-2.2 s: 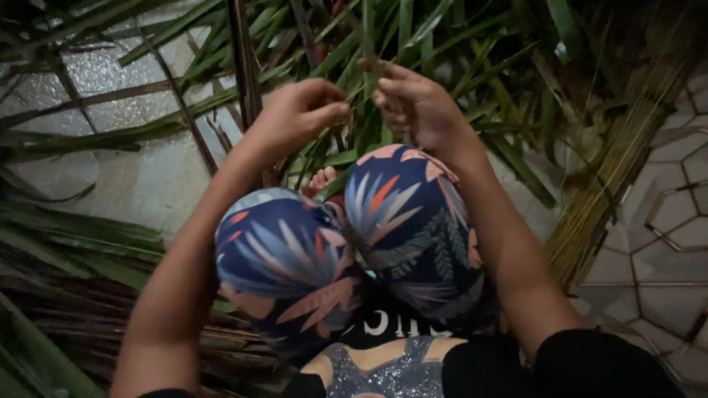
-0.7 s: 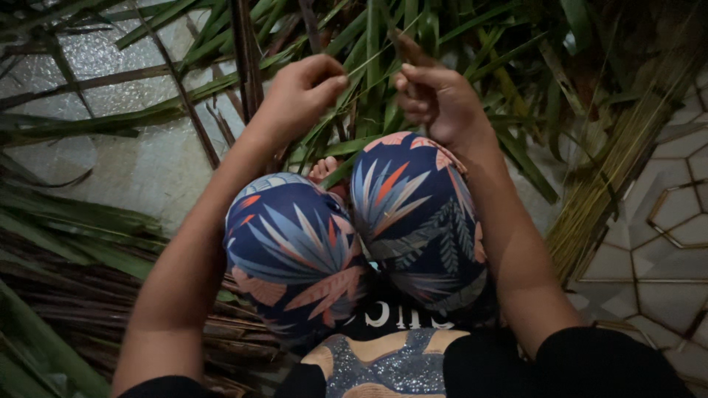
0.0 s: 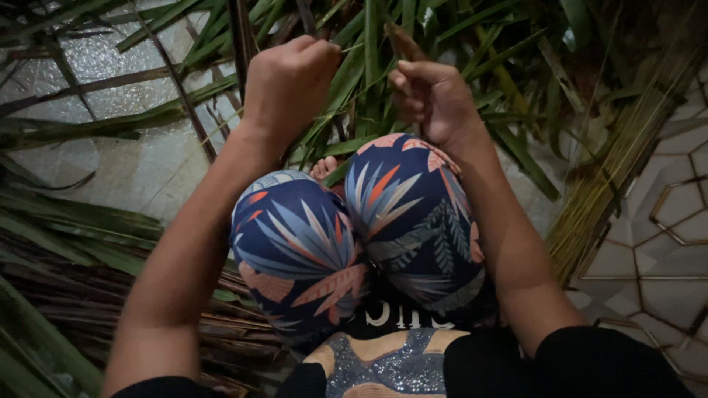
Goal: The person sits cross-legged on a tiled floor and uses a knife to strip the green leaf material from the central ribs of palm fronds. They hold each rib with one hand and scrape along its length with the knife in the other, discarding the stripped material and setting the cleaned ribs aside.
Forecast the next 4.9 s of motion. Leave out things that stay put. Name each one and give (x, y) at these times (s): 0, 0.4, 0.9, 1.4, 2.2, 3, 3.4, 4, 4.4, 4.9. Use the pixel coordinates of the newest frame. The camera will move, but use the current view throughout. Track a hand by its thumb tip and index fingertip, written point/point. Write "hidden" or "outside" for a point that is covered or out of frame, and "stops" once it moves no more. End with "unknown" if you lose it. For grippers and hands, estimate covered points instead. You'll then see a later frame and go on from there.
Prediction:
small metal knife: (398, 57) (426, 66) (452, 66) (509, 63) (400, 63) (442, 68) (505, 61) (409, 81) (548, 74) (480, 79)
thin yellow-green palm rib: (352, 49) (365, 58) (357, 64) (327, 58) (348, 61) (351, 73) (344, 75) (348, 74) (345, 67) (347, 25)
left hand: (337, 57)/(326, 75) (347, 75)/(337, 84) (334, 78)/(326, 95) (278, 73)/(277, 110) (330, 82)/(333, 75) (321, 91)/(332, 89) (313, 93)/(319, 90) (332, 89)/(335, 89) (263, 95)/(256, 99) (243, 20)/(258, 34)
right hand: (403, 76)/(391, 42) (426, 59)/(427, 48) (451, 47)/(446, 24) (511, 39)/(518, 21) (403, 74)/(392, 41) (443, 61)/(435, 46) (512, 39)/(511, 47) (407, 71)/(389, 58) (575, 37)/(566, 38) (491, 52)/(471, 40)

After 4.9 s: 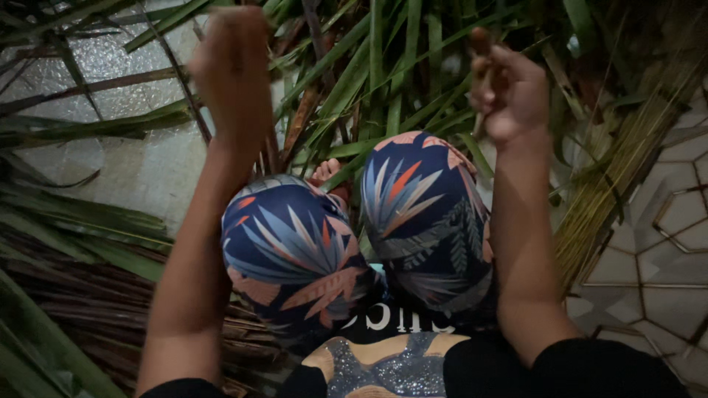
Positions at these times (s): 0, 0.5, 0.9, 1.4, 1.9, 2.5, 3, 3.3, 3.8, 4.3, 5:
small metal knife: (485, 83) (438, 75) (424, 69) (380, 70) (375, 85) (381, 86) (374, 91) (408, 79) (459, 72) (409, 74) (449, 75)
thin yellow-green palm rib: (354, 28) (305, 40) (338, 79) (370, 83) (371, 89) (374, 84) (366, 85) (367, 86) (360, 90) (362, 73) (364, 81)
left hand: (252, 21)/(266, 35) (188, 25)/(225, 35) (339, 95)/(378, 139) (364, 100)/(373, 92) (364, 98)/(380, 77) (369, 98)/(374, 105) (360, 101)/(369, 105) (357, 105)/(367, 116) (346, 106)/(356, 119) (350, 95)/(361, 103) (350, 104)/(360, 119)
right hand: (496, 56)/(477, 44) (441, 65)/(426, 45) (427, 74)/(412, 60) (385, 89)/(364, 77) (378, 101)/(363, 91) (387, 104)/(371, 89) (381, 115)/(372, 93) (409, 85)/(399, 61) (456, 55)/(467, 36) (398, 78)/(393, 51) (440, 51)/(454, 61)

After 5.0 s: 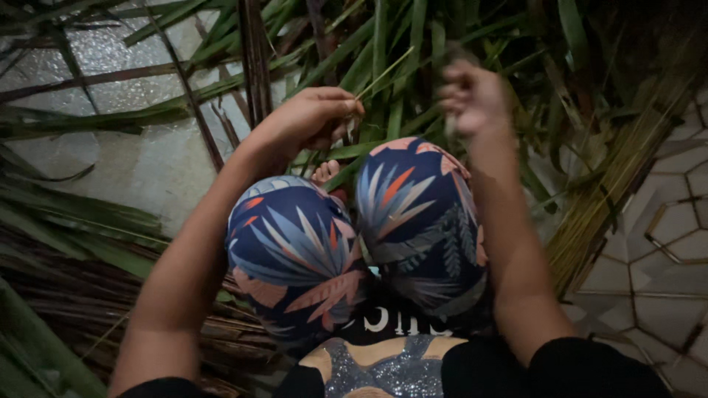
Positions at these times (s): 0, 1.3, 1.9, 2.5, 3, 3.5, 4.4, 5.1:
small metal knife: (454, 83) (598, 237) (536, 203) (356, 61) outside (346, 7) outside (447, 10)
dark brown palm leaflet: (256, 69) (256, 69) (251, 25) outside outside outside outside outside
left hand: (355, 109)/(365, 123) (278, 172)/(254, 167) (274, 164)/(262, 167) (279, 93)/(281, 83) (324, 1)/outside (316, 16)/(321, 19) (319, 40)/(301, 50) (311, 29)/(308, 50)
right hand: (446, 59)/(459, 70) (609, 269)/(617, 247) (524, 201)/(536, 202) (372, 78)/(366, 54) (334, 1)/outside (351, 20)/outside (380, 6)/outside (450, 22)/outside

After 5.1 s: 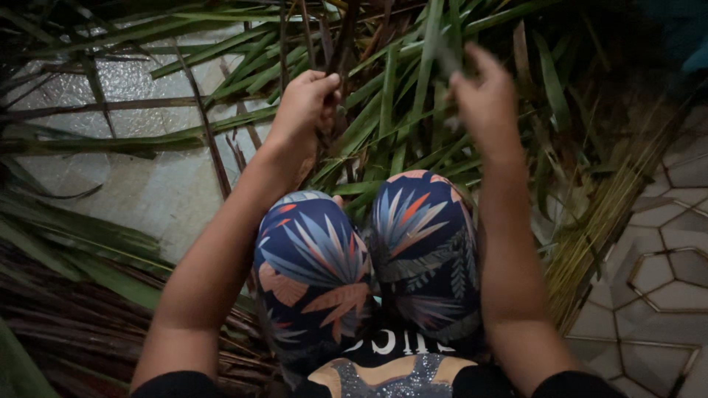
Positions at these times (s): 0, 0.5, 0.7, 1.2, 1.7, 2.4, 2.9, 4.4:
small metal knife: (454, 75) (371, 99) (370, 100) (370, 102) (371, 90) (377, 90) (378, 90) (401, 77)
dark brown palm leaflet: (344, 42) (377, 39) (381, 43) (379, 54) (380, 53) (378, 47) (378, 48) (379, 63)
left hand: (339, 81)/(335, 98) (354, 96)/(352, 92) (357, 100)/(353, 94) (356, 107)/(353, 102) (365, 101)/(351, 101) (362, 89)/(352, 76) (360, 82)/(359, 85) (368, 101)/(354, 112)
right hand: (456, 85)/(474, 48) (377, 112)/(365, 88) (380, 110)/(373, 77) (377, 113)/(359, 97) (382, 104)/(369, 90) (383, 102)/(364, 72) (384, 99)/(368, 71) (406, 78)/(406, 61)

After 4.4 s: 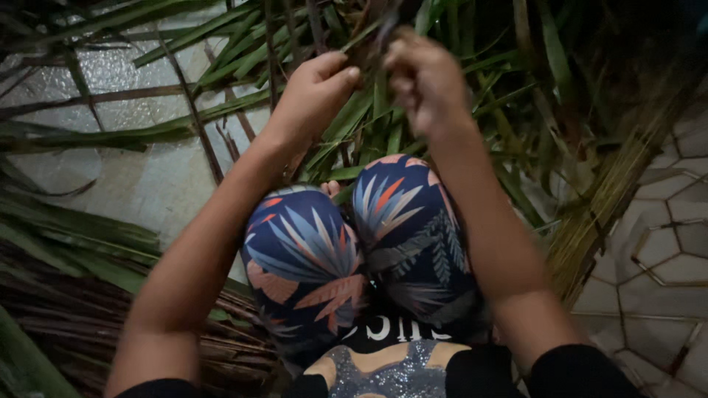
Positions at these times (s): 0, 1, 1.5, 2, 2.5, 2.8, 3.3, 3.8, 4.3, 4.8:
small metal knife: (393, 50) (408, 62) (417, 68) (390, 72) (455, 59) (442, 66) (387, 78) (397, 80) (439, 63) (418, 72)
dark brown palm leaflet: (371, 35) (371, 35) (375, 35) (365, 34) (378, 44) (370, 43) (367, 47) (369, 52) (371, 54) (386, 34)
left hand: (357, 77)/(343, 90) (354, 75)/(346, 90) (349, 86)/(339, 100) (351, 70)/(345, 79) (340, 89)/(338, 98) (325, 95)/(326, 102) (358, 72)/(342, 91) (341, 88)/(338, 96) (319, 110)/(321, 111) (345, 93)/(341, 100)
right hand: (398, 51)/(398, 31) (401, 58)/(393, 34) (415, 45)/(410, 42) (383, 60)/(377, 68) (461, 27)/(449, 27) (442, 40)/(448, 46) (380, 75)/(380, 71) (394, 73)/(390, 61) (433, 46)/(434, 40) (414, 54)/(416, 59)

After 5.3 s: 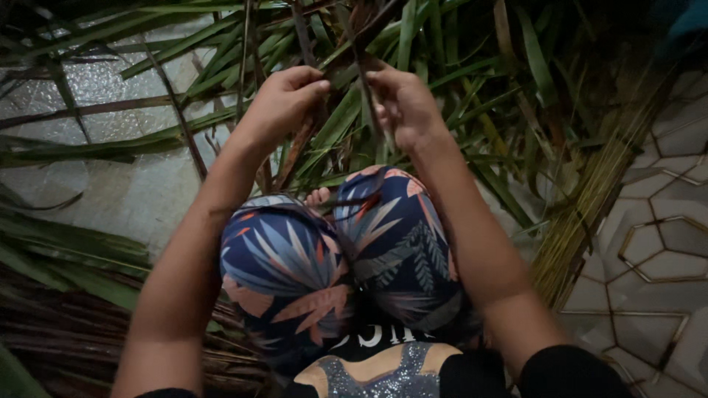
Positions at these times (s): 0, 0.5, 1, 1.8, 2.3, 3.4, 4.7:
small metal knife: (377, 99) (418, 90) (410, 82) (488, 48) (556, 45) (414, 70) (350, 84)
dark brown palm leaflet: (360, 42) (352, 72) (368, 55) (372, 88) (326, 61) (354, 77) (399, 56)
left hand: (329, 93)/(330, 105) (305, 126)/(310, 134) (325, 110)/(325, 99) (293, 147)/(294, 149) (274, 127)/(274, 131) (302, 122)/(310, 117) (343, 87)/(344, 89)
right hand: (367, 83)/(363, 78) (412, 58)/(411, 66) (405, 59)/(402, 58) (485, 23)/(482, 19) (548, 50)/(544, 41) (401, 50)/(408, 51) (355, 89)/(343, 77)

